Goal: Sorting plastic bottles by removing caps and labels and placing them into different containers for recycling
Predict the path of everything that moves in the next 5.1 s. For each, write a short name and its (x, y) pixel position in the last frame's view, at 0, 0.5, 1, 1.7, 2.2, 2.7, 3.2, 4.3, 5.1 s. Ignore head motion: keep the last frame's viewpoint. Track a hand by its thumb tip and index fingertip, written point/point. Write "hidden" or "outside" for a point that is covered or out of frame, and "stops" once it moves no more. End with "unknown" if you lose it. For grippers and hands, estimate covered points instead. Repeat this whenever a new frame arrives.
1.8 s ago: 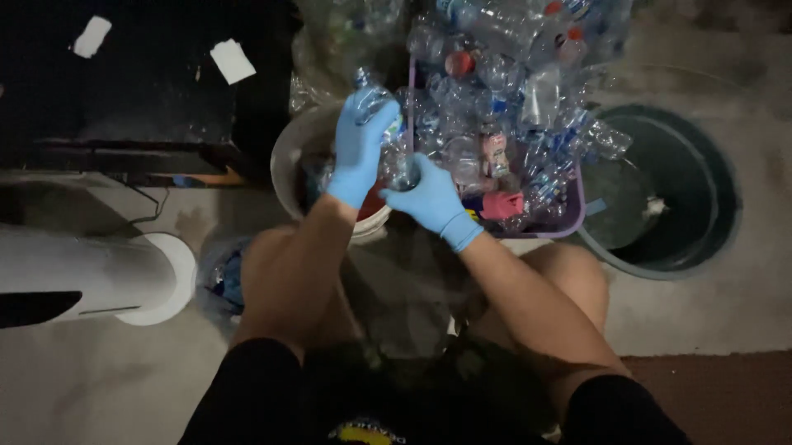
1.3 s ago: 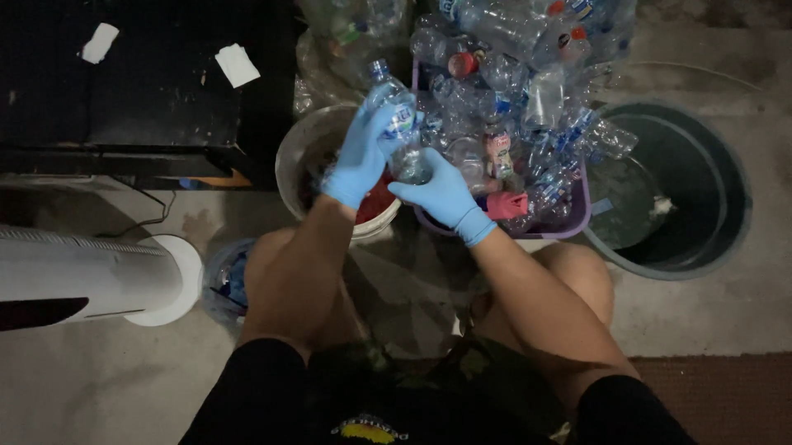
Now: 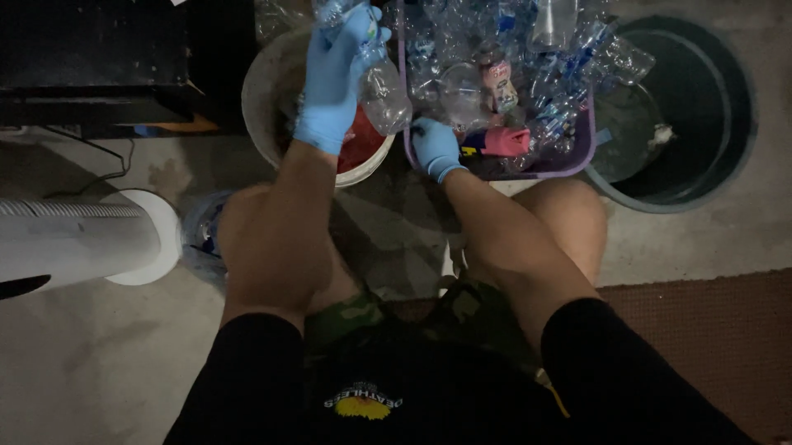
clear plastic bottle with blue neck: (368, 62) (403, 88) (441, 134) (395, 78) (360, 51) (342, 40) (340, 44) (347, 54) (348, 54)
dark-handled scissors: hidden (448, 79) (481, 93) (427, 48) (444, 89) (423, 96) (427, 100) (417, 110) (418, 109)
blue and green bottle label: (366, 43) (405, 68) (447, 120) (387, 55) (352, 27) (335, 15) (334, 22) (346, 35) (345, 35)
left hand: (362, 25)/(370, 5) (419, 70)/(422, 51) (448, 121)/(476, 102) (383, 53)/(422, 10) (335, 25)/outside (320, 15)/outside (330, 11)/outside (338, 31)/outside (342, 30)/outside
right hand: (419, 135)/(414, 126) (462, 49)/(459, 40) (487, 53)/(482, 30) (437, 78)/(420, 49) (463, 84)/(426, 89) (448, 112)/(423, 110) (450, 118)/(419, 119) (423, 130)/(405, 123) (424, 132)/(406, 121)

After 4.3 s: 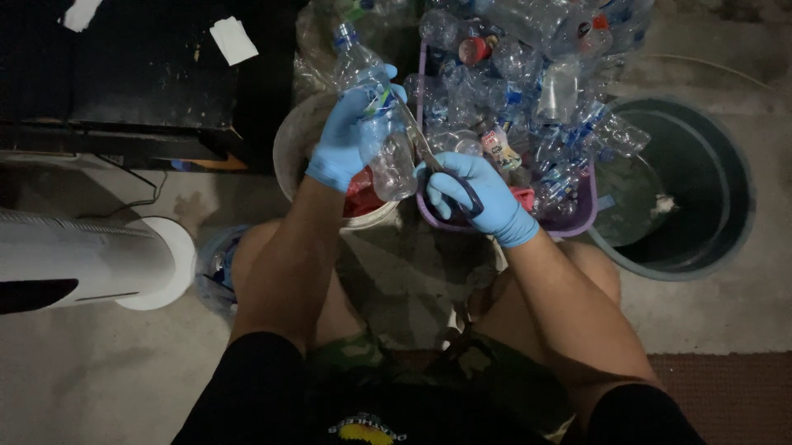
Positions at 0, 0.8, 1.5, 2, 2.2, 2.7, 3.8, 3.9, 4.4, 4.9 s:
clear plastic bottle with blue neck: (375, 115) (376, 115) (379, 121) (366, 110) (372, 110) (373, 114) (383, 116) (383, 115) (386, 116) (420, 131)
dark-handled scissors: (432, 163) (432, 163) (463, 144) (450, 180) (443, 184) (428, 193) (430, 190) (430, 188) (434, 209) (434, 209)
blue and green bottle label: (375, 100) (375, 100) (381, 109) (358, 89) (365, 95) (367, 95) (378, 100) (378, 98) (380, 103) (419, 126)
left hand: (369, 97)/(391, 72) (372, 96)/(393, 66) (378, 102)/(402, 76) (358, 88)/(371, 59) (358, 91)/(372, 61) (366, 94)/(382, 66) (391, 100)/(399, 74) (390, 101)/(397, 73) (392, 101)/(403, 75) (418, 125)/(421, 94)
right hand: (436, 180)/(420, 174) (436, 182)/(421, 172) (461, 165)/(443, 148) (451, 191)/(452, 185) (443, 195)/(445, 191) (437, 200)/(441, 198) (425, 208)/(440, 191) (427, 210)/(438, 191) (441, 158)/(433, 143) (418, 169)/(425, 126)

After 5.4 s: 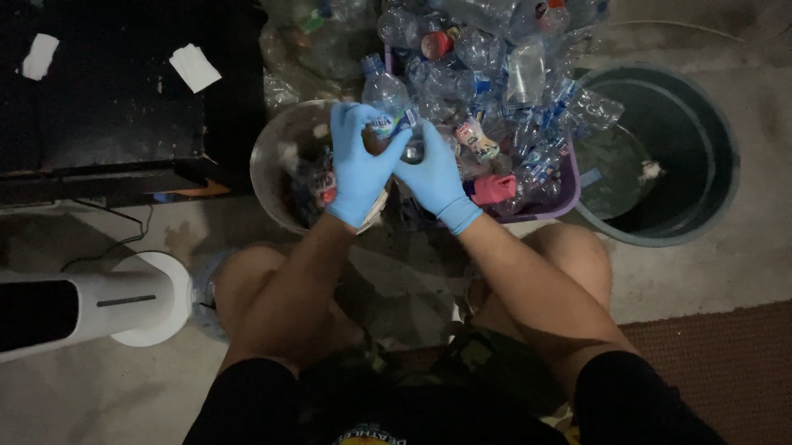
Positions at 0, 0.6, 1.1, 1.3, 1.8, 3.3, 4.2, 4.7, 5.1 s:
clear plastic bottle with blue neck: (394, 114) (394, 114) (393, 127) (381, 138) (390, 129) (383, 131) (401, 136) (428, 109) (423, 110)
blue and green bottle label: (390, 122) (400, 121) (355, 115) (360, 122) (358, 110) (361, 125) (364, 122) hidden hidden
left hand: (403, 135)/(379, 121) (401, 119)/(390, 125) (339, 100)/(333, 120) (333, 89)/(339, 96) (374, 111)/(362, 84) (358, 119)/(359, 111) (377, 123)/(377, 101) (315, 97)/(323, 102) (339, 143)/(304, 137)
right hand: (386, 158)/(408, 132) (381, 160)/(408, 129) (376, 163)/(395, 134) (374, 172)/(382, 137) (380, 162)/(395, 124) (365, 176)/(399, 104) (405, 144)/(396, 118) (436, 125)/(419, 82) (429, 127)/(415, 97)

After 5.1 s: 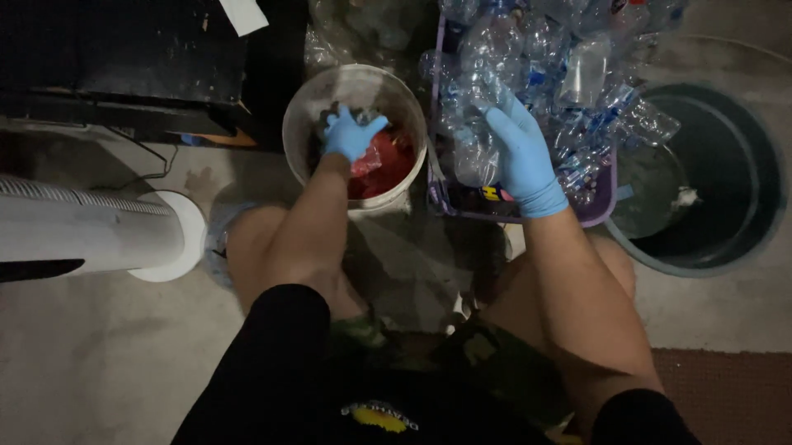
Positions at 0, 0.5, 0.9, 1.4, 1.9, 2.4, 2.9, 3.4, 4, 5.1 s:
clear plastic bottle with blue neck: (488, 95) (447, 120) (435, 167) (434, 154) (432, 122) (447, 132) (430, 148) (430, 154) (434, 157) (601, 99)
left hand: (384, 118)/(349, 107) (392, 45)/(408, 28) (424, 106)/(472, 73) (411, 98)/(456, 84) (451, 102)/(439, 97) (467, 95)/(456, 95) (425, 86)/(439, 69) (441, 121)/(441, 118) (443, 133)/(440, 133) (455, 97)/(454, 83)
right hand: (490, 115)/(480, 81) (450, 148)/(431, 124) (475, 186)/(385, 185) (470, 169)/(407, 186) (417, 156)/(424, 153) (435, 156)/(447, 158) (446, 147)/(424, 175) (416, 174)/(424, 173) (428, 183)/(432, 185) (571, 134)/(574, 130)

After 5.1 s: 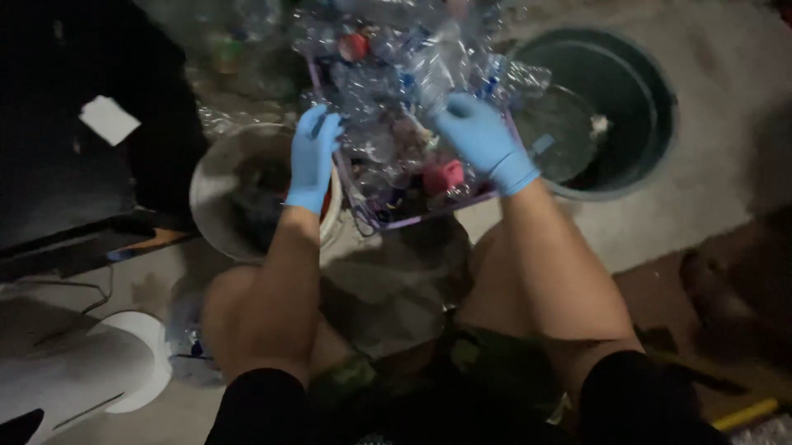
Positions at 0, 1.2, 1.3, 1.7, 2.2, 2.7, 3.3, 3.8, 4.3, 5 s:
clear plastic bottle with blue neck: (439, 80) (576, 117) (570, 116) (495, 114) stops
clear plastic bottle with blue and yellow label: (505, 74) (505, 74) (505, 74) (505, 74) (504, 70) (514, 77) (466, 121) (368, 127) (368, 139) (362, 131)
left hand: (329, 120)/(325, 107) (356, 145)/(320, 124) (356, 146)/(324, 124) (356, 144)/(319, 122) (359, 145)/(328, 122) (362, 138)/(327, 122) (407, 137)/(382, 77) (379, 169)/(352, 110) (371, 199)/(364, 152) (389, 185)/(357, 153)
right hand: (438, 117)/(441, 112) (544, 147)/(556, 151) (544, 145)/(551, 140) (567, 106)/(576, 98) (505, 97)/(523, 92) (544, 64)/(559, 65) (510, 77)/(519, 105) (380, 113)/(367, 89) (376, 89)/(358, 87) (344, 131)/(350, 96)

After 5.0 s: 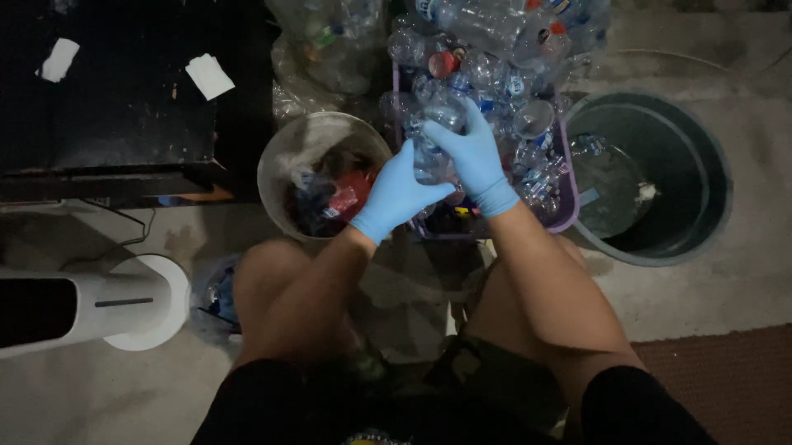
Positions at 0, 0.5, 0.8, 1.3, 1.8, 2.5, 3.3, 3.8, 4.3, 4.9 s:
dark-handled scissors: (407, 216) (407, 216) (407, 216) (407, 216) (407, 216) (429, 188) (419, 181) (407, 180) (403, 182) (398, 183)
clear plastic bottle with blue and yellow label: (437, 133) (448, 131) (465, 120) (424, 153) (348, 117) (354, 118) (357, 110) stops
left hand: (456, 187)/(431, 151) (458, 193)/(441, 152) (457, 194)/(451, 164) (439, 167)/(428, 132) (345, 111)/(343, 96) (346, 113)/(350, 90) (337, 106)/(354, 91) (351, 112)/(359, 88) (352, 117)/(350, 91) (352, 120)/(347, 85)
right hand: (430, 128)/(442, 97) (449, 116)/(451, 89) (473, 99)/(472, 78) (433, 129)/(425, 105) (412, 199)/(410, 188) (434, 200)/(431, 185) (431, 192)/(403, 189) (418, 188)/(392, 192) (411, 196)/(388, 192) (405, 203)/(386, 191)

